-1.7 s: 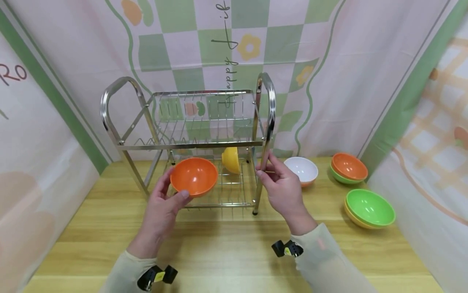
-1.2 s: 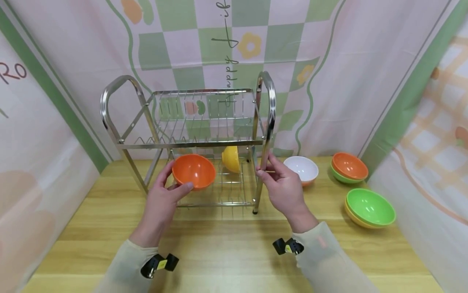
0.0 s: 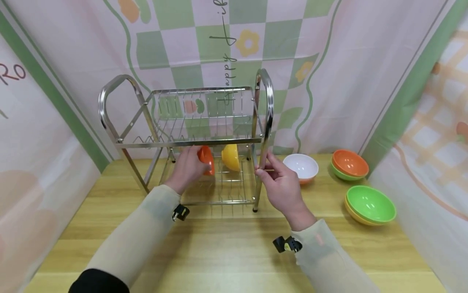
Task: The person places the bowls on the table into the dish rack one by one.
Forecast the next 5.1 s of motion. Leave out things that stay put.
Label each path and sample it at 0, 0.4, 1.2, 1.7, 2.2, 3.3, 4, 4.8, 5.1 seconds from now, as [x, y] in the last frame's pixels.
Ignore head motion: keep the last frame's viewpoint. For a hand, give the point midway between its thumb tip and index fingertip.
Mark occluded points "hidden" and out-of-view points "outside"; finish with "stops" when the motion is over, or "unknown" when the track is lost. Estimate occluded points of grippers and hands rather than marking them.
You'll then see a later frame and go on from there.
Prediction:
orange plastic bowl: [206, 160] [209, 159] [212, 155] [216, 156] [217, 155] [217, 156] [218, 153] [212, 158] [212, 158]
left hand: [216, 159] [220, 157] [223, 158] [229, 160] [231, 159] [230, 159] [236, 144] [255, 164] [263, 174]

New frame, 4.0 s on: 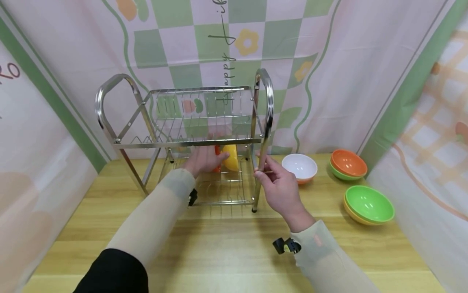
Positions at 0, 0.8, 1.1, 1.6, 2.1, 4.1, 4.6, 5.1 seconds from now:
left hand: [235, 144] [255, 164] [263, 175] [269, 179] [271, 182] stops
right hand: [264, 162] [265, 167] [266, 168] [266, 168] [267, 175] [404, 202] [402, 211] unknown

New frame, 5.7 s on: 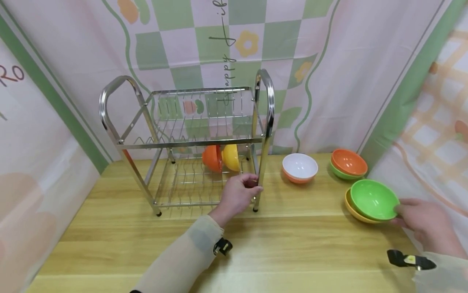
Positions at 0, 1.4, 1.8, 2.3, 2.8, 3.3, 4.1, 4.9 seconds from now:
green plastic bowl: [374, 200] [364, 189] [345, 193] [318, 199] [301, 207] [288, 211] [268, 216] [256, 219]
left hand: [272, 184] [272, 185] [272, 184] [272, 185] [271, 184] [262, 184] [250, 200] [246, 206]
right hand: [408, 205] [391, 195] [369, 197] [344, 196] [326, 200] [313, 201] [292, 205] [281, 207]

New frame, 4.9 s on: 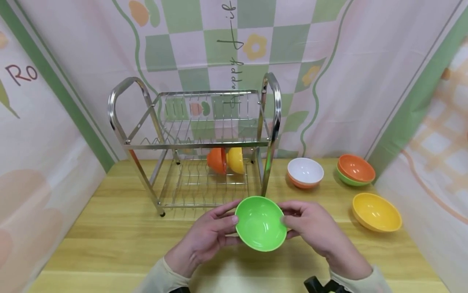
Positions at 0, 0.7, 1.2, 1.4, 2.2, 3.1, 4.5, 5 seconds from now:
green plastic bowl: [260, 223] [256, 223] [236, 208] [226, 202] [213, 197] [204, 180] [200, 160] [199, 161]
left hand: [250, 209] [246, 210] [225, 200] [216, 195] [202, 193] [195, 177] [209, 146] [207, 146]
right hand: [286, 212] [282, 210] [296, 174] [289, 167] [273, 164] [273, 167] stops

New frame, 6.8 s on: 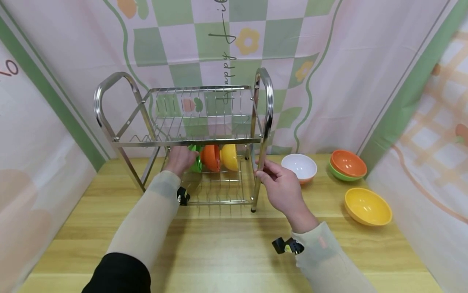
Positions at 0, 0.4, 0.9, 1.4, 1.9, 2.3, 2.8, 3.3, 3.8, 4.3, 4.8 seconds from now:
left hand: [203, 149] [203, 149] [204, 152] [204, 150] [222, 152] [252, 171] [267, 175] [269, 176] stops
right hand: [265, 166] [265, 166] [265, 166] [265, 167] [265, 168] [266, 169] [290, 166] [334, 165] [377, 172] [407, 179] [415, 189]

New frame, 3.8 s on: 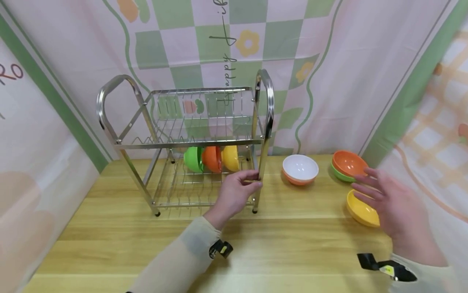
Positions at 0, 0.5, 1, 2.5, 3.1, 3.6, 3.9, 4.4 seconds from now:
right hand: [379, 172] [409, 179] [417, 190] [409, 205] [395, 205] [395, 208] [393, 207] [389, 210]

